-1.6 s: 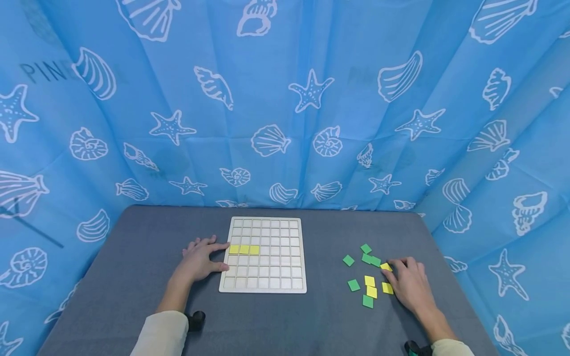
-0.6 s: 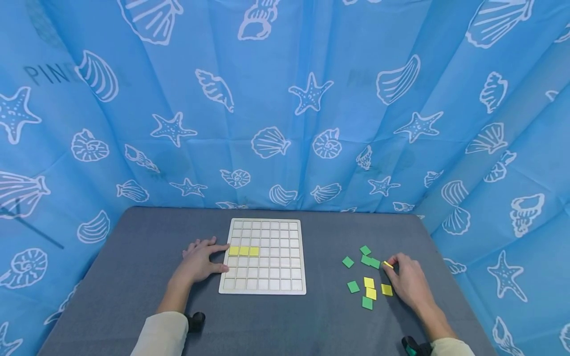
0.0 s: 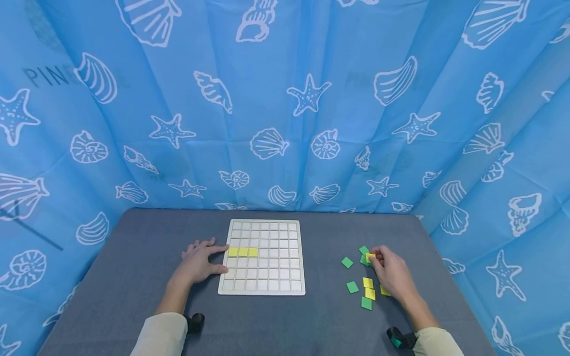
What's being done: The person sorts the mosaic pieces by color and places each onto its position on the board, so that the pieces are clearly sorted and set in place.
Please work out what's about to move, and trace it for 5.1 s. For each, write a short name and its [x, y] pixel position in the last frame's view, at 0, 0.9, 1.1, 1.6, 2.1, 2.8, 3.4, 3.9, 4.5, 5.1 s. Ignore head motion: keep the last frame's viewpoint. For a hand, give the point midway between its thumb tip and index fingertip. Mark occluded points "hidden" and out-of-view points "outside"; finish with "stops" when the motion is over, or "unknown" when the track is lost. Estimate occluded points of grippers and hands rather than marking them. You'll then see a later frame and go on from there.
yellow square tile: [370, 257] [337, 249] [329, 249] [311, 248] [298, 248] [282, 250] [272, 252] [265, 251] stops
right hand: [376, 257] [344, 248] [336, 247] [318, 247] [304, 247] [289, 247] [277, 247] [271, 248] stops

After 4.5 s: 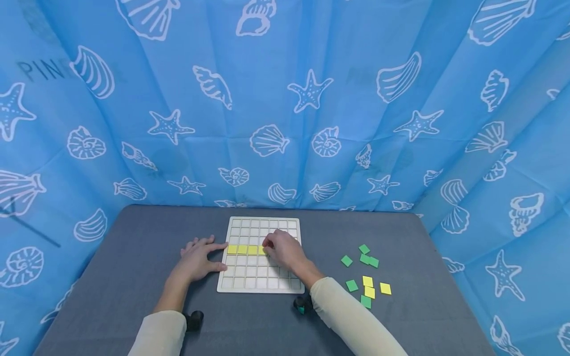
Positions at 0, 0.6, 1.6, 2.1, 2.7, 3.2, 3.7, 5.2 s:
right hand: [269, 249] [269, 248] [278, 249] [293, 251] [316, 253] [340, 255] [361, 262] [372, 282]

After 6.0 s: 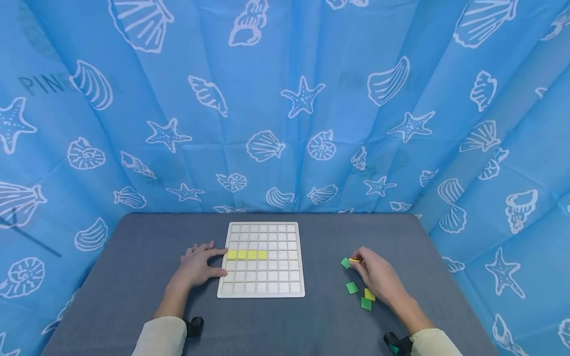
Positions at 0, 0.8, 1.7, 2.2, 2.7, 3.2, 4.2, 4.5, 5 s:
yellow square tile: [354, 260] [325, 253] [298, 253] [283, 256] [273, 255] stops
right hand: [356, 264] [330, 252] [304, 251] [290, 255] [279, 253] [279, 253] [281, 253] [284, 255] [298, 257]

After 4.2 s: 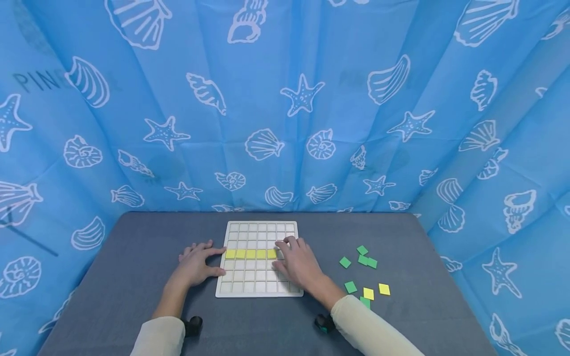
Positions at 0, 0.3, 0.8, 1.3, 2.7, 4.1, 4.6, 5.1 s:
yellow square tile: [368, 294] [368, 294] [368, 294] [368, 294] [368, 294] [370, 292] [368, 282] [354, 271]
right hand: [280, 253] [283, 255] [297, 257] [318, 254] [365, 268] [376, 295] [373, 284] [360, 271]

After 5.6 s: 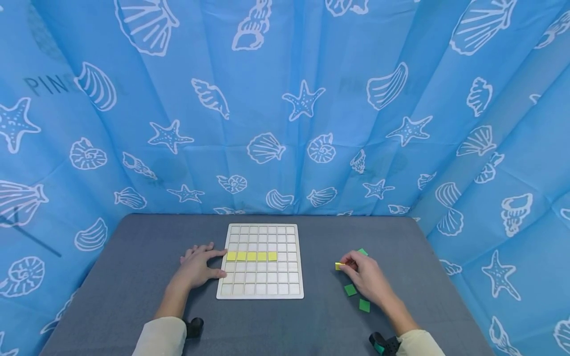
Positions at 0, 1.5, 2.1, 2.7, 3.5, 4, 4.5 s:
yellow square tile: [339, 266] [286, 257] stops
right hand: [346, 266] [294, 255] [288, 253] [289, 256] [289, 252] [303, 252] [323, 253]

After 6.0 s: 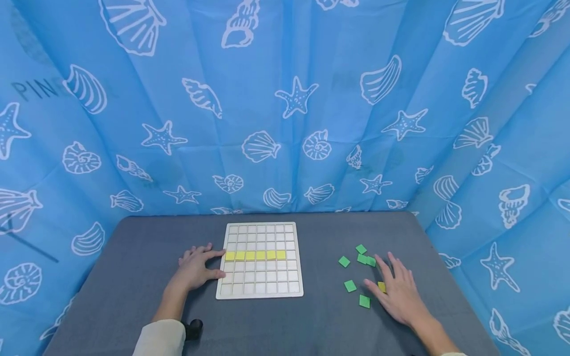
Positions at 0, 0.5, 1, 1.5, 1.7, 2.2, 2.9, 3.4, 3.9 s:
yellow square tile: [382, 287] [382, 287] [383, 287] [385, 284] [383, 279] [362, 274] [339, 263] [322, 260] [308, 258]
right hand: [375, 270] [379, 280] [385, 290] [389, 288] [385, 282] [366, 272] [344, 261] [328, 256] [315, 255]

